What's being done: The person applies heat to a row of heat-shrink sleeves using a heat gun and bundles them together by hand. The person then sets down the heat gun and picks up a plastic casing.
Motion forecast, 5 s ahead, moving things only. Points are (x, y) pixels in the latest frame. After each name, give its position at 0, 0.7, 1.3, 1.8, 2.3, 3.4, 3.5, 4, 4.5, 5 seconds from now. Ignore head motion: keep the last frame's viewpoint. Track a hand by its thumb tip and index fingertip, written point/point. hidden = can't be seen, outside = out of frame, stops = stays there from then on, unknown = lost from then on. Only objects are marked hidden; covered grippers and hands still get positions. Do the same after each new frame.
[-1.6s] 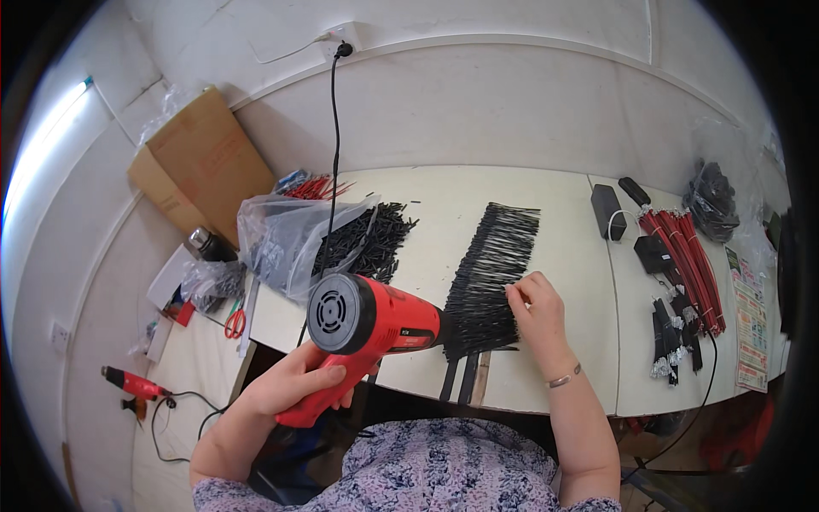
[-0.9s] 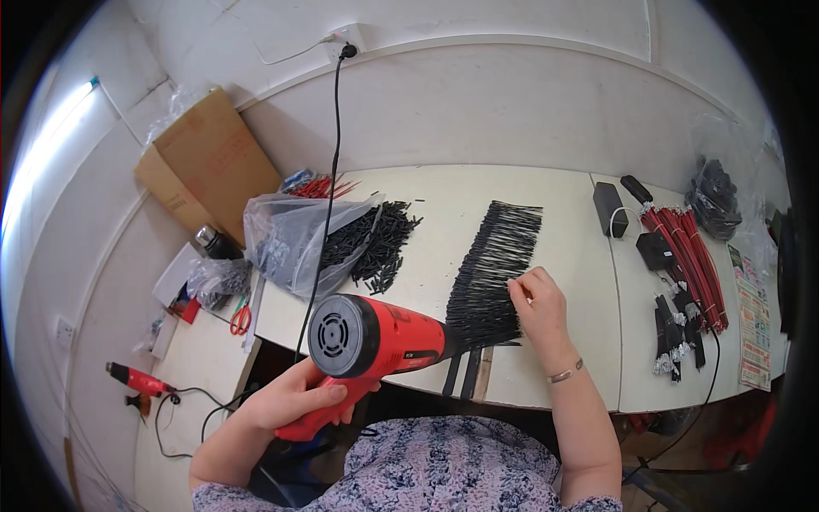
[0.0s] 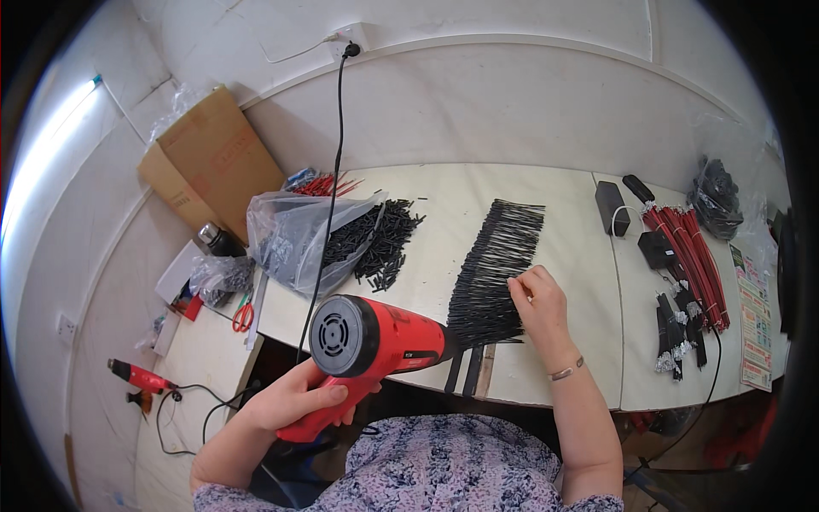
red and black heat gun: (374, 346) (370, 315) (398, 247) (402, 245) (551, 302) (662, 255) (660, 253) (651, 251) stops
bunch of black wires with heat-shrink sleeves: (495, 271) (495, 271) (495, 271) (495, 271) (495, 271) (508, 240) (507, 240) (506, 253) (490, 242) (491, 235)
left hand: (348, 397)/(368, 374) (346, 360)/(363, 340) (379, 280)/(389, 266) (391, 287)/(397, 266) (522, 373)/(512, 306) (529, 231)/(521, 222) (531, 205)/(521, 199) (508, 270)/(521, 223) (502, 250)/(503, 237) (502, 242)/(507, 231)
right hand: (511, 281)/(518, 288) (510, 282)/(517, 289) (512, 283)/(519, 288) (512, 285)/(515, 289) (502, 342)/(526, 298) (655, 296)/(627, 262) (651, 299)/(626, 261) (643, 288)/(617, 261) (634, 278)/(620, 251) (631, 275)/(617, 252)

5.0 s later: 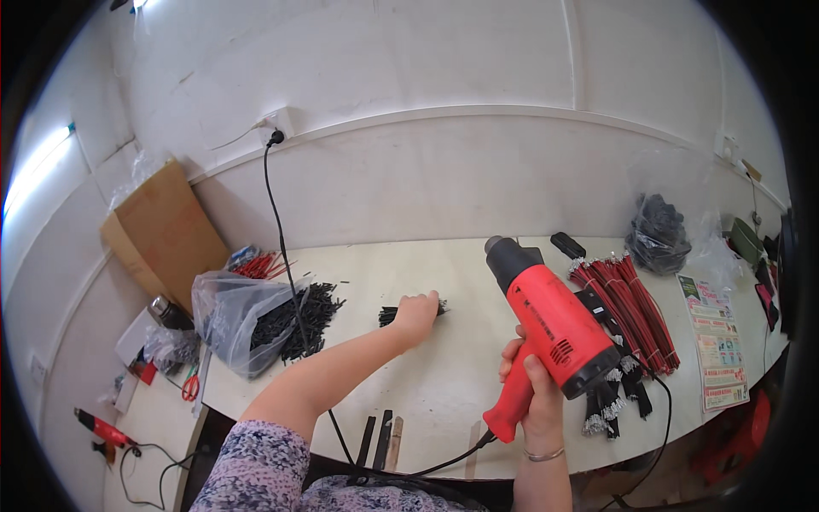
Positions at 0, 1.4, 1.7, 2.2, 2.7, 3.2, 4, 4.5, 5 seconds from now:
red and black heat gun: (553, 323) (555, 321) (550, 315) (512, 402) (477, 445) (475, 422) (452, 430) (491, 417) (484, 412)
bunch of black wires with heat-shrink sleeves: (413, 312) (429, 326) (420, 342) (410, 343) (399, 349) (393, 349) (386, 352) (392, 353) (394, 351)
left hand: (423, 319)/(428, 308) (423, 299)/(427, 303) (416, 332)/(385, 307) (408, 357)/(414, 340) (392, 364)/(400, 362) (383, 366)/(391, 362) (368, 364)/(376, 361) (387, 383)/(401, 374) (386, 383)/(396, 378)
right hand: (530, 355)/(520, 329) (532, 350)/(524, 328) (538, 347)/(525, 328) (503, 452)/(502, 441) (476, 496)/(473, 472) (468, 479)/(467, 459) (450, 479)/(449, 465) (483, 471)/(484, 453) (477, 462)/(476, 444)

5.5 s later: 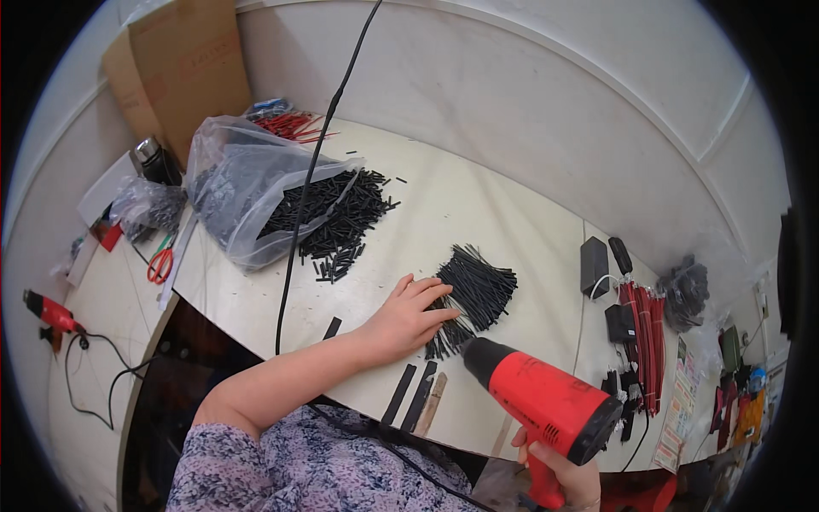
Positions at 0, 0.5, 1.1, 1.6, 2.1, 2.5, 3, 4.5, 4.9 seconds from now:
red and black heat gun: (543, 398) (565, 385) (566, 385) (561, 386) (546, 399) (552, 387) (556, 388) (550, 389) (571, 374)
left hand: (437, 325)/(453, 316) (434, 321)/(451, 309) (444, 325)/(460, 308) (459, 304)/(474, 294) (445, 296)/(459, 286) (443, 291)/(456, 281) (459, 295)/(476, 285) (444, 280)/(456, 273) (443, 281)/(456, 271)
right hand: (527, 450)/(525, 430) (540, 438)/(539, 416) (540, 436)/(541, 416) (541, 435)/(542, 416) (530, 448)/(532, 426) (533, 438)/(534, 416) (539, 435)/(540, 418) (538, 437)/(537, 418) (547, 423)/(546, 409)

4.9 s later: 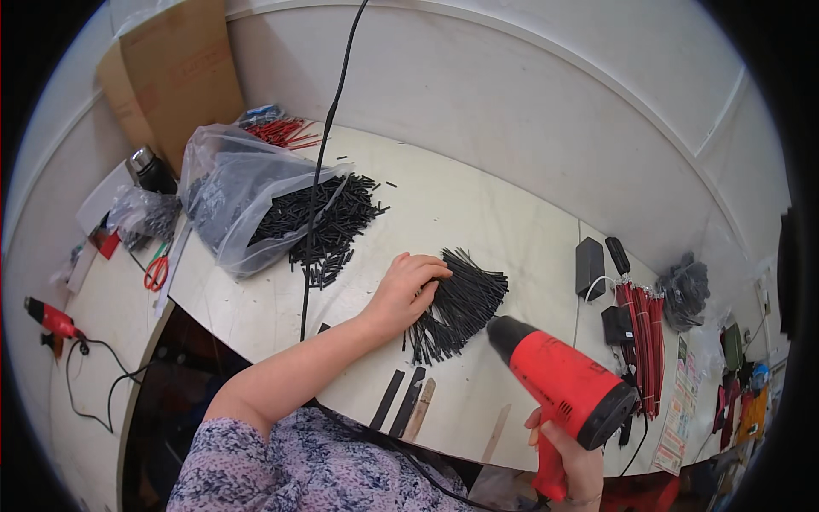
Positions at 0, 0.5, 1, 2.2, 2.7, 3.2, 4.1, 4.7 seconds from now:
red and black heat gun: (563, 380) (559, 388) (564, 384) (566, 386) (566, 379) (558, 386) (568, 362) (561, 371)
left hand: (433, 286)/(446, 276) (431, 325)/(447, 327) (444, 322)/(458, 319) (446, 316)/(463, 310) (439, 305)/(460, 298) (453, 296)/(466, 283) (470, 302)/(483, 294) (452, 292)/(463, 292)
right hand: (538, 430)/(538, 416) (541, 435)/(544, 412) (549, 428)/(545, 407) (550, 429)/(548, 411) (547, 422)/(541, 409) (549, 427)/(544, 404) (557, 403)/(553, 386) (555, 413)/(550, 394)

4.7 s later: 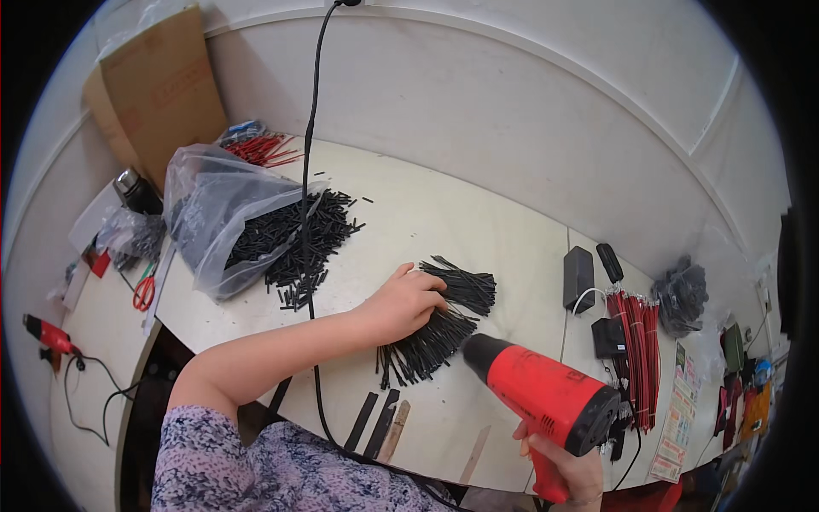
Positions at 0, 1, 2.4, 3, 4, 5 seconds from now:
red and black heat gun: (541, 393) (568, 361) (571, 357) (562, 361) (567, 354) (564, 328)
left hand: (429, 310)/(441, 310) (455, 301)/(468, 292) (455, 295)/(461, 285) (444, 298)/(449, 291) (442, 312)/(456, 309) (452, 294)/(467, 287)
right hand: (533, 437)/(530, 416) (546, 402)/(545, 393) (545, 404)/(547, 389) (545, 407)/(541, 393) (555, 393)/(549, 387) (551, 369)/(545, 361)

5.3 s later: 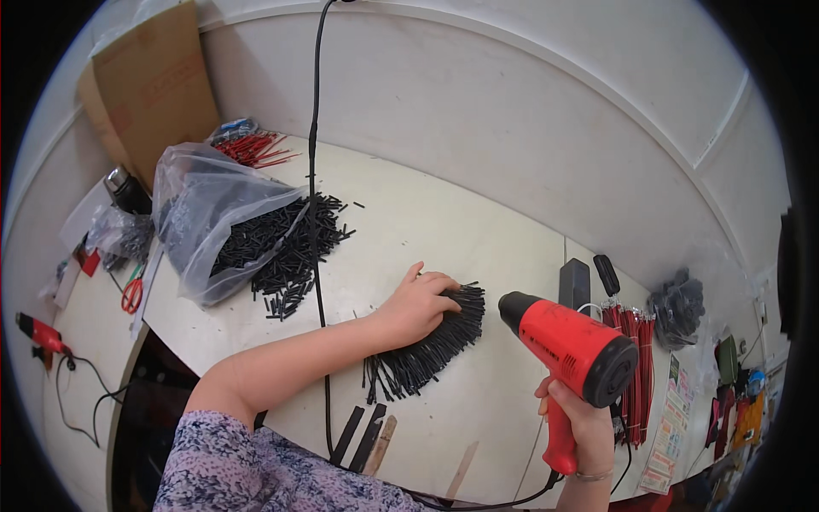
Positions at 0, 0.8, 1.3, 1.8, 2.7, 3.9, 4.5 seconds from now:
red and black heat gun: (571, 346) (562, 329) (560, 318) (550, 306) (548, 313) (556, 359) (523, 414)
left hand: (438, 312)/(454, 308) (439, 302)/(453, 296) (438, 315)/(453, 310) (437, 307)/(453, 300) (434, 306)/(449, 301) (439, 305)/(450, 301) (417, 302)/(427, 294)
right hand: (550, 393)/(547, 375) (544, 370)/(545, 361) (545, 361)/(545, 350) (537, 344)/(537, 335) (539, 355)/(541, 342) (546, 403)/(547, 382) (510, 466)/(514, 438)

